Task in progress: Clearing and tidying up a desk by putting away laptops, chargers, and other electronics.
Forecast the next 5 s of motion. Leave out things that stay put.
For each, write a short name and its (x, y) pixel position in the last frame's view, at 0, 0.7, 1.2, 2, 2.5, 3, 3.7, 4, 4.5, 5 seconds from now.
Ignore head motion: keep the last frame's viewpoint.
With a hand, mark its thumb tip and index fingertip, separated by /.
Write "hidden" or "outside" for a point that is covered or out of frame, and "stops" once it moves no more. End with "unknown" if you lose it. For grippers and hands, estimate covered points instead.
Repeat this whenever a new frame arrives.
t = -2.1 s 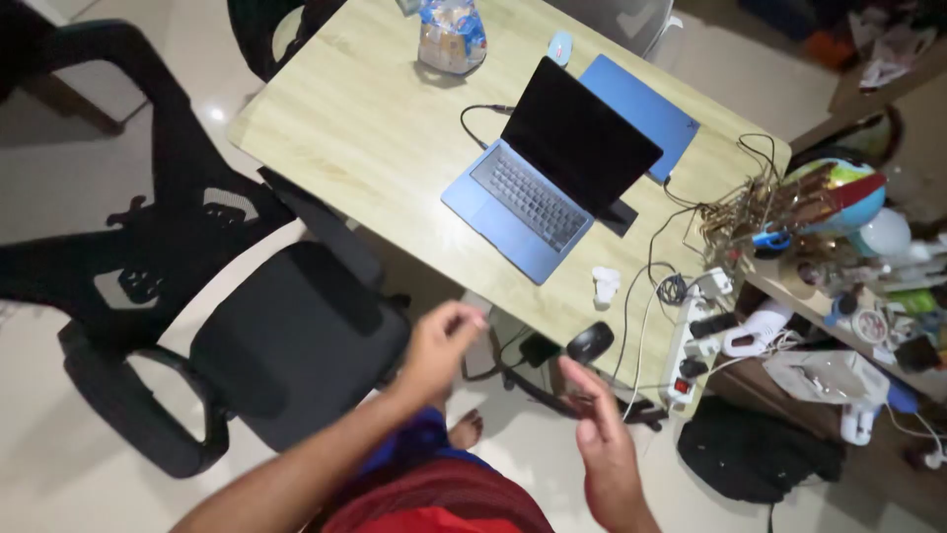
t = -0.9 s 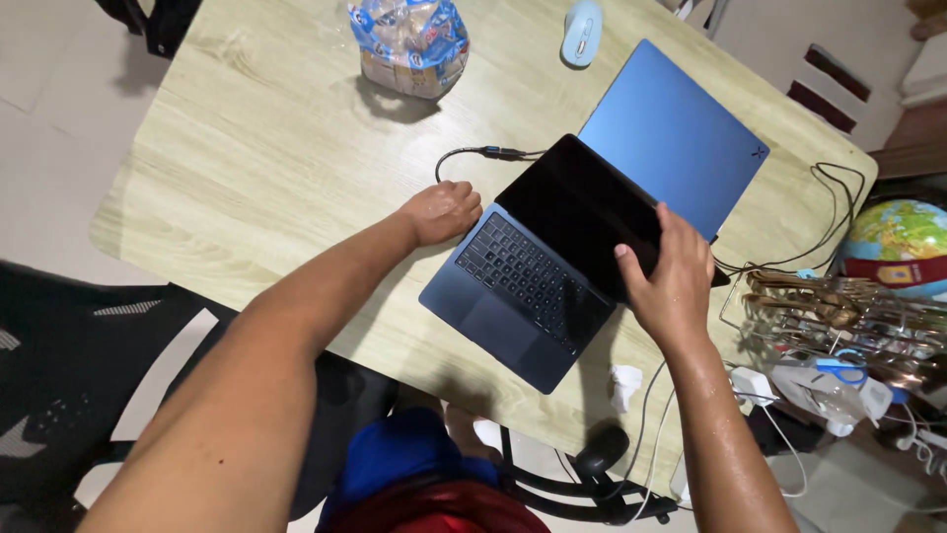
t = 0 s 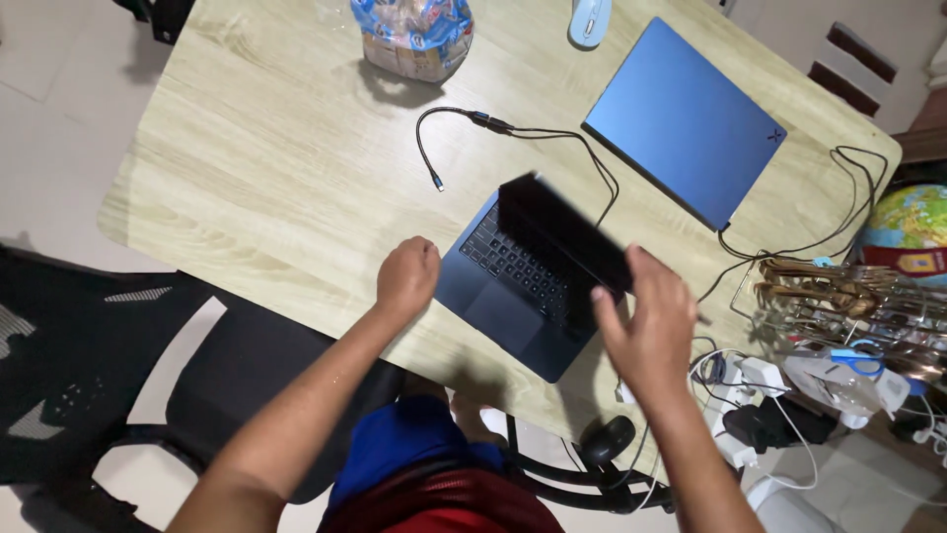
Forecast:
dark blue MacBook laptop: (530, 275) (541, 287) (546, 285) (546, 285) (546, 285) (546, 285) (541, 287) (544, 304) (460, 425) (278, 506)
black external hard drive: (652, 278) (652, 278) (644, 272) (593, 338) (530, 315) (538, 300) (543, 304) (548, 325) (486, 413) (313, 479)
black USB cable with adapter: (491, 123) (491, 123) (491, 123) (568, 206) (536, 263) (527, 266) (528, 267) (526, 288) (449, 393) (261, 483)
left hand: (434, 248)/(430, 253) (467, 286)/(456, 249) (436, 183)/(442, 155) (564, 220)/(560, 229) (503, 291)/(514, 292) (495, 294)/(488, 282) (469, 244)/(457, 242) (460, 270)/(453, 265) (373, 438)/(364, 440) outside
right hand: (597, 294)/(631, 251) (496, 373)/(505, 336) (647, 310)/(673, 264) (576, 371)/(616, 300) (526, 342)/(567, 303) (534, 327)/(565, 285) (589, 322)/(585, 336) (601, 337)/(608, 333) (549, 392)/(557, 372) (346, 427)/(347, 412)

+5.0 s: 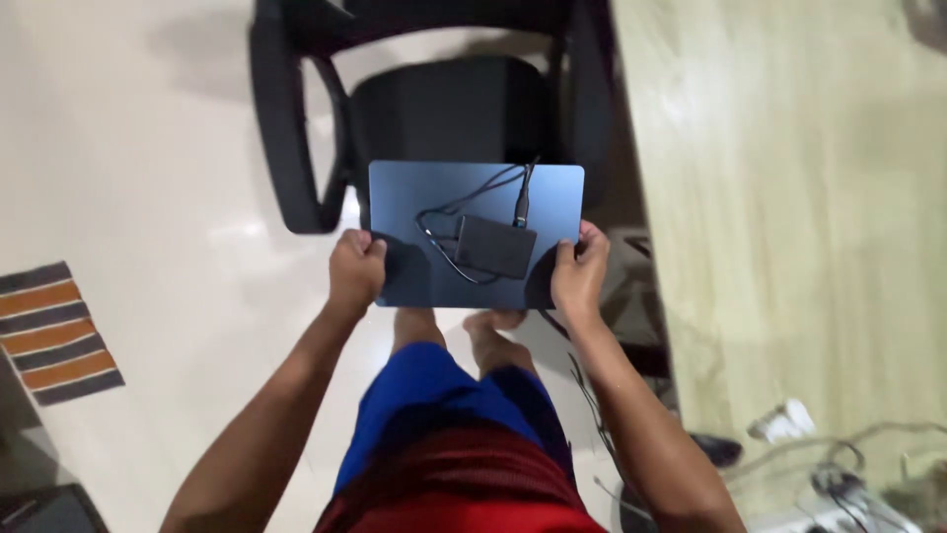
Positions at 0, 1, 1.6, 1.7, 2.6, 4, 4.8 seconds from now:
dark blue MacBook laptop: (475, 235) (461, 158) (456, 167) stops
black external hard drive: (496, 247) (469, 162) (459, 170) stops
black USB cable with adapter: (459, 207) (449, 131) (465, 147) stops
black computer mouse: (713, 449) (713, 449) (717, 460) (716, 467) (426, 196) (406, 175) (406, 175)
white charging cable: (743, 480) (743, 480) (743, 480) (743, 480) (743, 480) (743, 480) (714, 503)
left hand: (380, 241)/(370, 243) (390, 188)/(394, 177) (513, 330)/(508, 326) (580, 366)/(576, 360) (431, 188)/(418, 192) (378, 230)/(373, 198) (553, 391)/(551, 372)
right hand: (567, 236)/(575, 226) (513, 167)/(534, 151) (725, 449)/(772, 486) (719, 455)/(758, 484) (546, 359)/(574, 330) (567, 459)/(582, 464) outside

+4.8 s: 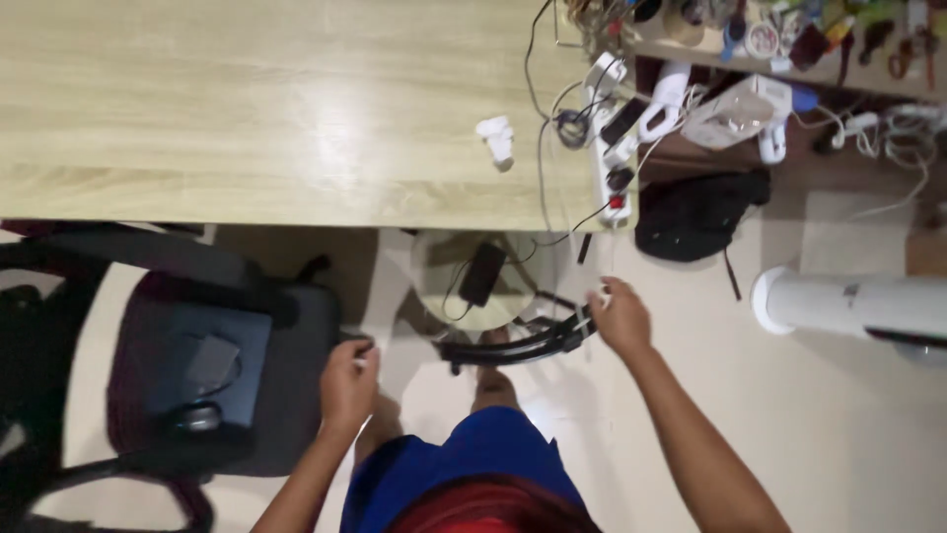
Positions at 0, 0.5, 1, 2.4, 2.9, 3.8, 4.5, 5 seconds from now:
white power strip with plugs: (613, 141) (613, 141) (605, 140) (635, 155) (642, 163) (606, 149) stops
white charging cable: (577, 207) (511, 181) (481, 123) (523, 205) (504, 196) (501, 157) (476, 118) (415, 158)
black laptop charger brick: (621, 121) (621, 121) (621, 121) (652, 132) (659, 137) (617, 131) stops
left hand: (374, 355)/(366, 348) (567, 244)/(553, 250) (534, 163)/(534, 165) (568, 322)/(548, 324) (524, 284)/(515, 291) (511, 214)/(508, 217) (469, 99)/(459, 59) (470, 305)/(455, 298)
right hand: (590, 293)/(604, 281) (572, 297)/(570, 296) (597, 204)/(626, 180) (642, 211)/(664, 191) (651, 216)/(669, 202) (612, 202)/(635, 183) (626, 249)/(648, 228) (652, 322)/(656, 317)

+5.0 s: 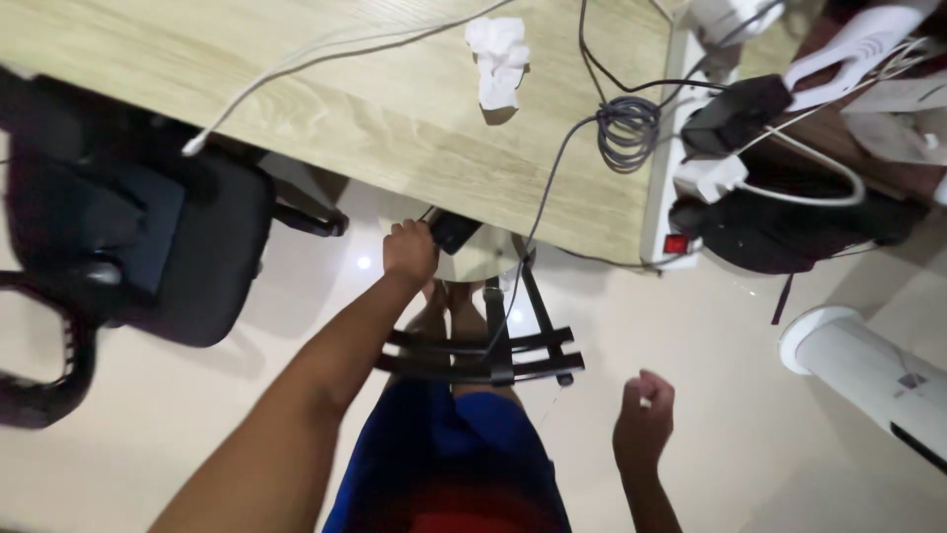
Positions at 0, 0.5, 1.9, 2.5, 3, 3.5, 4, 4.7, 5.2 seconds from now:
white power strip with plugs: (695, 141) (695, 141) (695, 141) (695, 141) (703, 133) (715, 174) (770, 223) (679, 187) (671, 148)
black smartphone: (453, 230) hidden (459, 280) (429, 311) (377, 128) (372, 116) (432, 160) (477, 142) (462, 153)
black laptop charger brick: (734, 116) (734, 116) (734, 116) (734, 116) (740, 115) (756, 170) (829, 223) (729, 191) (708, 136)
left hand: (430, 251)/(416, 234) (463, 230)/(435, 209) (410, 296)/(402, 300) (429, 308)/(438, 303) (380, 138)/(366, 125) (373, 113)/(369, 99) (434, 155)/(430, 144) (470, 134)/(492, 153) (461, 154)/(466, 125)
right hand: (631, 382)/(643, 374) (616, 417)/(616, 412) (474, 296)/(460, 301) (441, 332)/(428, 327) (642, 235)/(724, 213) (676, 255)/(737, 248) (727, 310)/(799, 292) (676, 290)/(735, 278) (647, 233)/(705, 213)

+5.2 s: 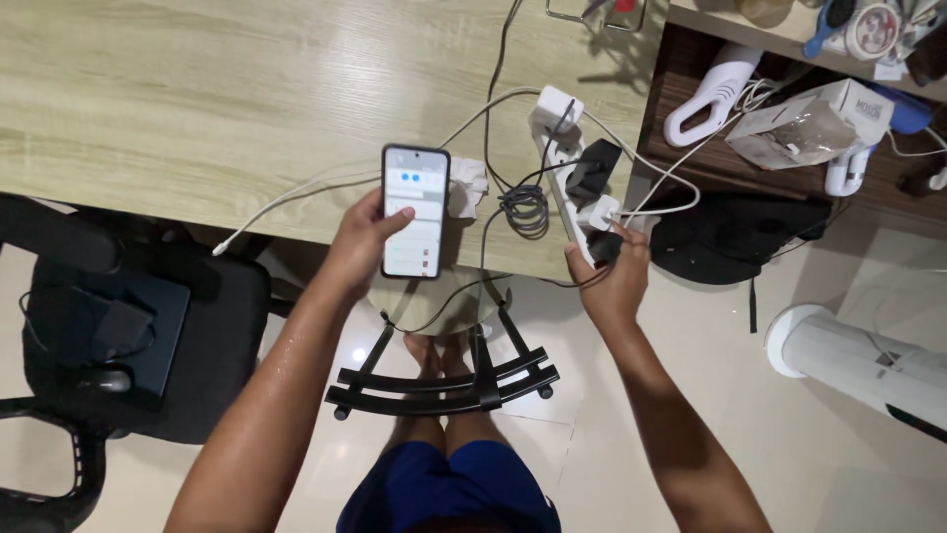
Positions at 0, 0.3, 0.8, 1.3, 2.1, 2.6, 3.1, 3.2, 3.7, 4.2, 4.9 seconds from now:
white charging cable: (459, 130) (459, 130) (459, 130) (459, 130) (459, 130) (459, 130) (459, 130) (459, 130) outside outside (567, 244)
black smartphone: (414, 212) (416, 248) (316, 332) (242, 254) (241, 228) (247, 230) (195, 240) (189, 240) (201, 197) (185, 182) (451, 201)
black laptop charger brick: (593, 170) (592, 167) (580, 174) (593, 162) (607, 173) (553, 43) outside outside outside stops
left hand: (412, 210)/(414, 191) (416, 244)/(420, 225) (314, 329)/(324, 306) (239, 245)/(261, 232) (239, 219)/(259, 213) (242, 224)/(262, 214) (196, 234)/(215, 223) (185, 230)/(206, 219) (196, 189)/(213, 185) (178, 175)/(200, 167) (398, 201)/(409, 176)
right hand: (570, 249)/(609, 225) (566, 271)/(631, 224) (561, 181)/(629, 157) (561, 170)/(625, 161) (589, 173)/(639, 183) (535, 34)/(564, 34) outside outside (403, 34)/(408, 5) outside (666, 299)/(686, 283)

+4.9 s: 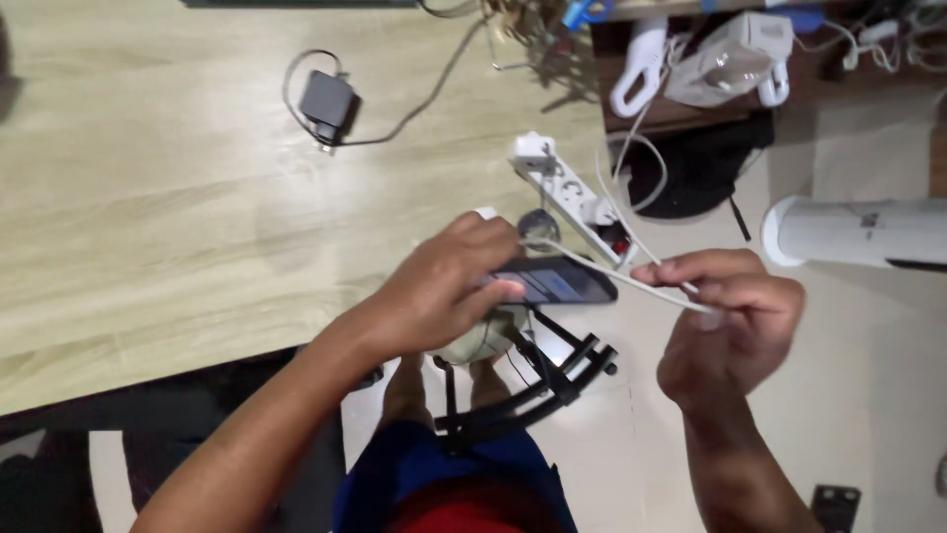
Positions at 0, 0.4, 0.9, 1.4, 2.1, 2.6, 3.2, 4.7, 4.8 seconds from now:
white power strip with plugs: (573, 200) (573, 200) (571, 199) (568, 199) (723, 229) (732, 244) (757, 199) (802, 153) (803, 151)
white charging cable: (636, 278) (672, 303) (584, 303) (542, 332) (620, 329) (582, 249) (679, 252) outside outside
black smartphone: (550, 281) (634, 470) (586, 528) outside (550, 504) (557, 368) (708, 420) hidden outside
left hand: (517, 296)/(510, 274) (596, 477)/(585, 452) outside/(561, 528) outside/(543, 526) (548, 515)/(541, 495) (563, 362)/(549, 339) (713, 418)/(700, 396) outside outside
right hand: (732, 304)/(733, 284) (619, 279)/(677, 227) (584, 253)/(615, 219) (592, 256)/(614, 223) (731, 295)/(770, 267) (764, 293)/(786, 252) (778, 244)/(797, 207) (802, 215)/(813, 194) (801, 217)/(810, 197)

